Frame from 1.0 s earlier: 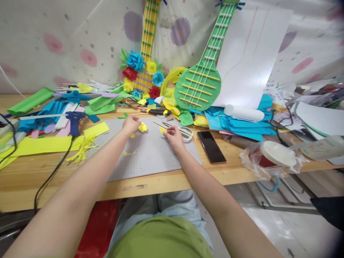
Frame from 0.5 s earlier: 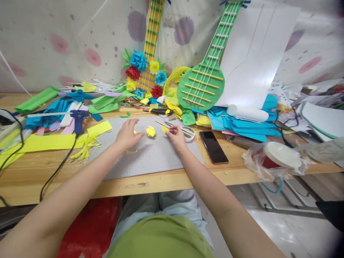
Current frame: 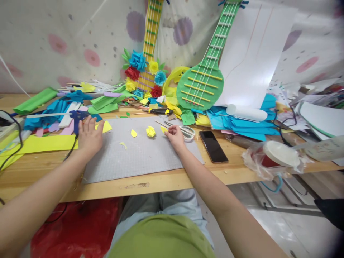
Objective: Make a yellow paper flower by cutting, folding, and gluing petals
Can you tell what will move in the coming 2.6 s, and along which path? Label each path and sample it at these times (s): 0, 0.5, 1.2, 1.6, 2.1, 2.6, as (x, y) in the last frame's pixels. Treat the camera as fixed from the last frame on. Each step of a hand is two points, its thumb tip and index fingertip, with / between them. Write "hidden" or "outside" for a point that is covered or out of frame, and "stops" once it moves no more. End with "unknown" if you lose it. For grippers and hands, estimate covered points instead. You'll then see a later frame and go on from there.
yellow paper petal: (164, 130) (163, 131) (163, 131) (160, 133) (148, 137) (136, 136)
yellow paper petal: (134, 133) (134, 133) (136, 135) (137, 136) (146, 138) (134, 135)
left hand: (103, 132)/(107, 122) (117, 133)/(115, 122) (136, 134)/(134, 128) (137, 132)/(132, 131) (150, 136)/(147, 135) (136, 134)/(134, 132)
right hand: (165, 132)/(170, 129) (164, 133)/(168, 130) (164, 133)/(168, 130) (162, 136)/(165, 132) (147, 140)/(153, 136) (161, 136)/(162, 134)

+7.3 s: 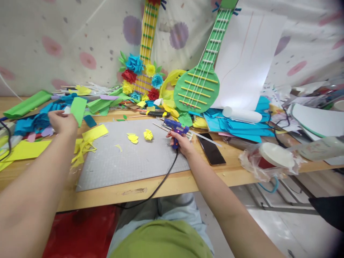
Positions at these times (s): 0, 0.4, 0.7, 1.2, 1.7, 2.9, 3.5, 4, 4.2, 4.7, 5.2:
yellow paper flower: (148, 135) (148, 135) (148, 135) (148, 135) (142, 131) stops
blue hot glue gun: (176, 128) (175, 129) (172, 131) (171, 130) (173, 131) (165, 128) (158, 135) stops
right hand: (171, 132)/(169, 135) (170, 133)/(169, 135) (166, 134)/(168, 138) (167, 135)/(167, 137) (167, 135)/(168, 138) (158, 133)/(160, 135) (152, 140)/(156, 143) (152, 141)/(154, 142) (151, 141)/(153, 140) (151, 141)/(154, 142) (152, 140)/(155, 142)

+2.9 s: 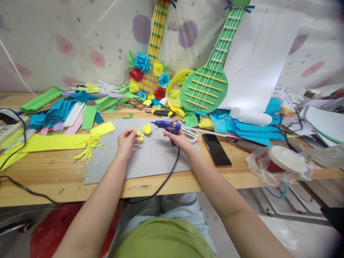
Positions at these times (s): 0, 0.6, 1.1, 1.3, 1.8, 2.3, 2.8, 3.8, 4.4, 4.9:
blue hot glue gun: (170, 127) (163, 133) (162, 134) (162, 134) (162, 133) (163, 133) (164, 132) (168, 132) (173, 129) (173, 129)
yellow paper petal: (139, 134) (142, 133) (141, 134) (142, 134) (142, 133) (144, 133) (144, 133) (135, 132) (139, 126) (144, 128)
left hand: (137, 131)/(134, 131) (141, 133)/(139, 134) (141, 132)/(139, 133) (141, 133)/(139, 133) (141, 133)/(139, 133) (143, 133)/(141, 134) (143, 134)/(141, 134) (134, 133)/(131, 130) (141, 128)/(138, 127) (147, 127)/(144, 127)
right hand: (163, 131)/(165, 134) (157, 138)/(161, 141) (157, 139)/(159, 141) (156, 139)/(158, 138) (156, 139)/(158, 140) (157, 138)/(160, 141) (158, 137)/(162, 141) (162, 135)/(165, 140) (168, 131)/(169, 136) (167, 131)/(169, 137)

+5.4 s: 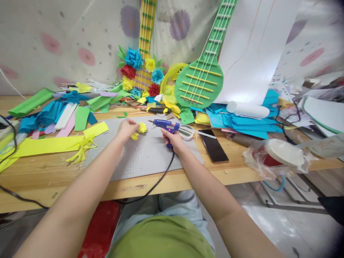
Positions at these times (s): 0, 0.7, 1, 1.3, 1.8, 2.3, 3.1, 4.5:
left hand: (139, 127)/(136, 125) (136, 119)/(134, 122) (139, 124)/(135, 124) (139, 124)/(136, 125) (139, 126)/(137, 126) (143, 126)/(134, 122) (134, 129)/(132, 126) (130, 133)/(128, 130)

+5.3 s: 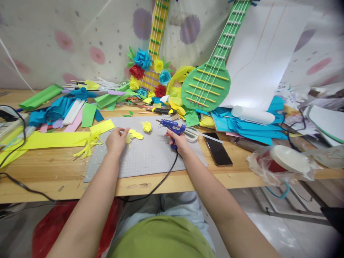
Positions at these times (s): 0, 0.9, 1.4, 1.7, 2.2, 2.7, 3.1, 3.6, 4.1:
blue hot glue gun: (174, 127) (171, 128) (162, 135) (161, 135) (160, 135) (162, 135) stops
yellow paper petal: (128, 138) (130, 135) (142, 134) stops
left hand: (128, 128)/(125, 133) (129, 130)/(127, 129) (140, 132)/(138, 132) stops
right hand: (168, 129)/(167, 133) (165, 131)/(166, 135) (158, 140)/(158, 139) (157, 141)/(157, 139) (156, 141)/(156, 139) (157, 140)/(157, 137) stops

